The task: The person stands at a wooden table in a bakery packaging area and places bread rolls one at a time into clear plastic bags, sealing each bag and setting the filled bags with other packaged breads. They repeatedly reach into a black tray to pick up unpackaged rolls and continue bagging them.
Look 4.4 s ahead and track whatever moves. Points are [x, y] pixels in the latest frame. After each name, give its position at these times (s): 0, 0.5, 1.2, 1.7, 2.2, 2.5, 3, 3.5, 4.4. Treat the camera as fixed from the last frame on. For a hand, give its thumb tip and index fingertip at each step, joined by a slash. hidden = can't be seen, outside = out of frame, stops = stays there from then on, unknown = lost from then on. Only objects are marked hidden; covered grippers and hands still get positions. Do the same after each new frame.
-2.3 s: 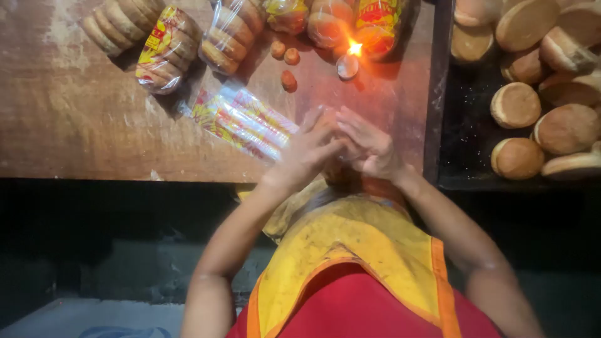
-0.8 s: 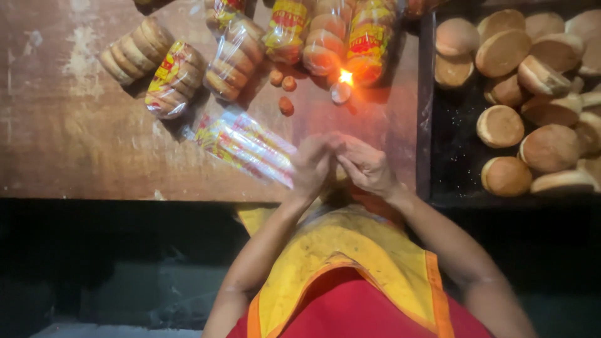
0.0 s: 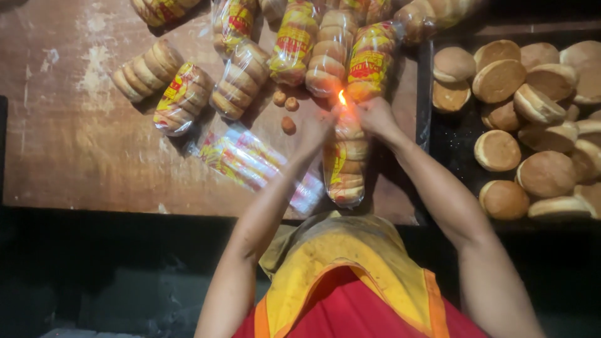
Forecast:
filled bag of rolls with yellow label: [346, 160] [347, 162] [340, 175] [314, 175] [312, 193] [276, 167] [235, 108] [192, 48] [192, 48]
clear printed plastic bag: [263, 169] [263, 169] [263, 169] [263, 169] [263, 169] [263, 169] [240, 174] [242, 182] [364, 172]
left hand: [338, 111]/[329, 129] [334, 117]/[330, 129] [318, 161]/[329, 141] [307, 162]/[299, 143] [318, 198]/[286, 153] [254, 152]/[261, 132] [274, 164]/[272, 161] [283, 159]/[288, 162] [320, 181]/[317, 181]
right hand: [350, 106]/[357, 121] [346, 108]/[351, 120] [357, 173]/[362, 143] [375, 153]/[348, 142] [342, 169]/[308, 180] [344, 172]/[328, 158] [376, 179]/[373, 173] [321, 183]/[327, 149] [408, 159]/[439, 143]

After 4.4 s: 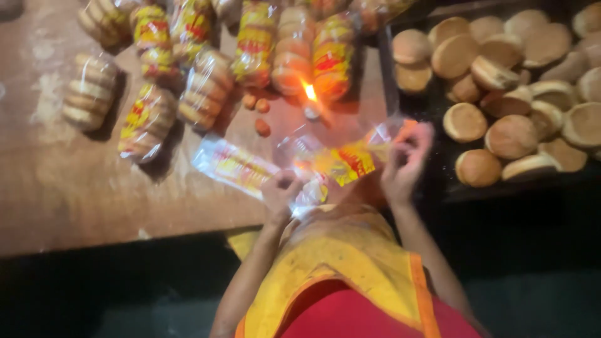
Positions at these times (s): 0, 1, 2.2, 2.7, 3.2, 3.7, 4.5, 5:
clear printed plastic bag: [346, 164] [308, 160] [290, 182] [291, 173] [302, 159] [275, 172] [312, 162] [315, 172]
round bread roll: [411, 47] [404, 73] [291, 177] [286, 166] [302, 161] [245, 191] [301, 167] hidden
round bread roll: [413, 76] [413, 76] [413, 76] [413, 76] [413, 76] [413, 76] [440, 101] [329, 162]
left hand: [306, 178]/[303, 179] [273, 171]/[287, 166] [309, 174]/[306, 174] [349, 181]/[344, 176] [341, 168]/[334, 172] [339, 155]/[333, 150] [294, 153]/[285, 149] [293, 155]/[290, 148]
right hand: [390, 147]/[418, 127] [425, 61]/[415, 49] [316, 187]/[309, 160] [320, 152]/[307, 149] [326, 151]/[314, 150] [264, 178]/[252, 174] [428, 119]/[442, 77] [364, 167]/[344, 141]

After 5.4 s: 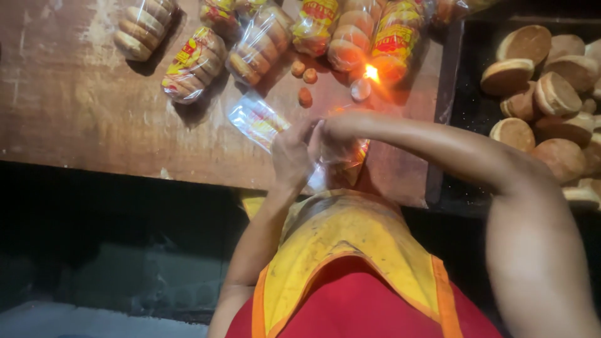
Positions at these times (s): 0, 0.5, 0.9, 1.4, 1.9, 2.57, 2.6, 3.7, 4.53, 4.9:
clear printed plastic bag: [340, 155] [345, 150] [351, 147] [351, 143] [347, 159] [355, 143] [355, 142] [356, 141] [358, 137] [352, 158]
round bread roll: [338, 150] [342, 142] [348, 135] [346, 137] hidden hidden hidden hidden hidden hidden
round bread roll: [507, 76] [507, 76] [505, 105] [443, 110] [346, 144] [358, 130] [358, 129] hidden hidden hidden
round bread roll: [524, 45] [524, 45] [524, 45] [524, 45] [524, 45] [518, 57] [517, 57] [364, 121] [357, 124] [360, 134]
round bread roll: [558, 95] [558, 95] [558, 95] [558, 95] [558, 95] [558, 95] [558, 95] [558, 95] [456, 81] [349, 136]
left hand: [323, 124]/[321, 118] [308, 129]/[304, 124] [313, 127]/[307, 128] [322, 124]/[317, 124] [328, 123]/[323, 118] [314, 121]/[310, 120] [315, 122]/[310, 122] [310, 117]/[308, 115] [325, 115]/[322, 112] [328, 120]/[325, 116]
right hand: [323, 145]/[330, 146] [392, 91]/[395, 78] [479, 115]/[512, 95] [473, 121]/[454, 91] [332, 146]/[334, 154] [488, 64]/[541, 37] [490, 66]/[539, 40] [371, 131]/[366, 121] [482, 101]/[451, 68] [352, 141]/[347, 116]

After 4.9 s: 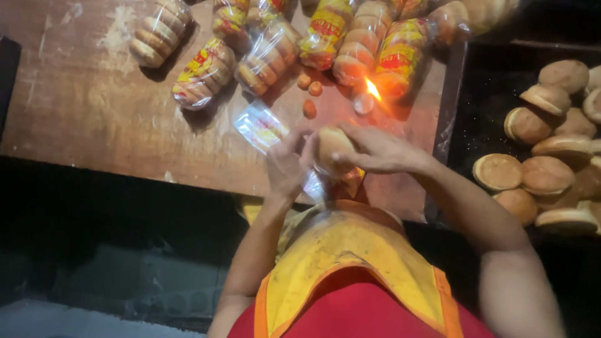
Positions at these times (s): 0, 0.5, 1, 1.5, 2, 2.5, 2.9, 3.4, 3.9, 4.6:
clear printed plastic bag: [338, 171] [332, 146] [345, 174] [357, 167] [348, 159] [347, 163] [357, 163] [353, 167] [346, 172] [344, 145]
round bread roll: hidden hidden [303, 201] [309, 192] [315, 185] [317, 186] [320, 182] [318, 187] [305, 204] hidden
round bread roll: hidden hidden [326, 194] [328, 185] [329, 177] [330, 179] [339, 176] hidden hidden hidden
round bread roll: hidden hidden [339, 187] [342, 180] [345, 168] [348, 166] [361, 162] [342, 168] [327, 182] hidden
round bread roll: [345, 149] [350, 162] [353, 173] [363, 166] [363, 153] [365, 155] [381, 151] [379, 144] [379, 154] [381, 137]
round bread roll: [335, 150] [336, 122] [372, 160] [380, 149] [377, 137] [378, 141] [396, 141] [421, 125] stops
left hand: [315, 135]/[312, 131] [318, 103]/[314, 102] [334, 189]/[353, 144] [337, 200]/[357, 142] [333, 180]/[357, 142] [337, 164]/[346, 149] [347, 168]/[357, 142] [328, 174]/[345, 149] [308, 185]/[336, 169] [324, 146]/[308, 125]
right hand: [338, 155]/[334, 131] [330, 142]/[329, 137] [380, 157]/[384, 161] [395, 143]/[394, 149] [386, 113]/[386, 121] [384, 118]/[382, 125] [401, 124]/[399, 129] [398, 129]/[396, 135] [390, 132]/[386, 143] [315, 170]/[314, 167]

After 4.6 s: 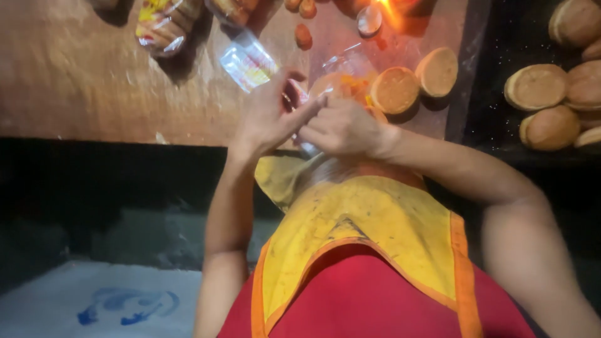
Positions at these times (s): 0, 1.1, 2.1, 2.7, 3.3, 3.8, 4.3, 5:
clear printed plastic bag: [343, 99] [354, 64] [354, 64] [354, 64] [332, 93] [323, 88] [322, 89] [332, 99]
round bread roll: hidden [428, 136] [426, 118] [453, 95] [327, 86] [315, 83] [312, 84] hidden
round bread roll: [394, 90] [394, 90] [394, 90] [394, 90] [394, 90] [385, 72] [437, 69] [329, 82]
left hand: [319, 102]/[298, 75] [407, 160]/[404, 107] [428, 152]/[407, 77] [357, 74]/[335, 40] [294, 43]/[291, 37] [276, 56]/[271, 59] [273, 61]/[269, 63] [298, 67]/[293, 65]
right hand: [308, 136]/[306, 132] [409, 168]/[438, 125] [466, 136]/[468, 118] [431, 133]/[493, 79] [312, 87]/[317, 79] [376, 76]/[373, 49] [486, 44]/[415, 42] [310, 101]/[294, 83]

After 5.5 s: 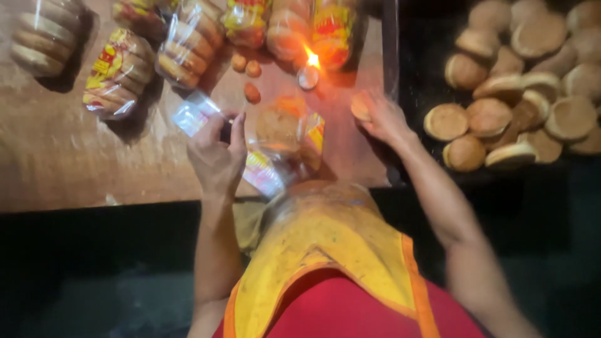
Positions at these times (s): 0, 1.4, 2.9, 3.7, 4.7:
clear printed plastic bag: [285, 141] [292, 133] [317, 122] [325, 130] [325, 122]
round bread roll: [278, 128] hidden hidden [338, 127] [329, 121]
round bread roll: [366, 107] [282, 125] [324, 105] [350, 116] [341, 110]
left hand: [240, 112]/[235, 112] [259, 111]/[256, 110] [306, 170]/[297, 102] [298, 164]/[294, 113] [307, 166]/[294, 110]
right hand: [362, 123]/[361, 84] [285, 123]/[294, 95] [320, 101]/[324, 107] [370, 115]/[367, 123] [362, 93]/[359, 100]

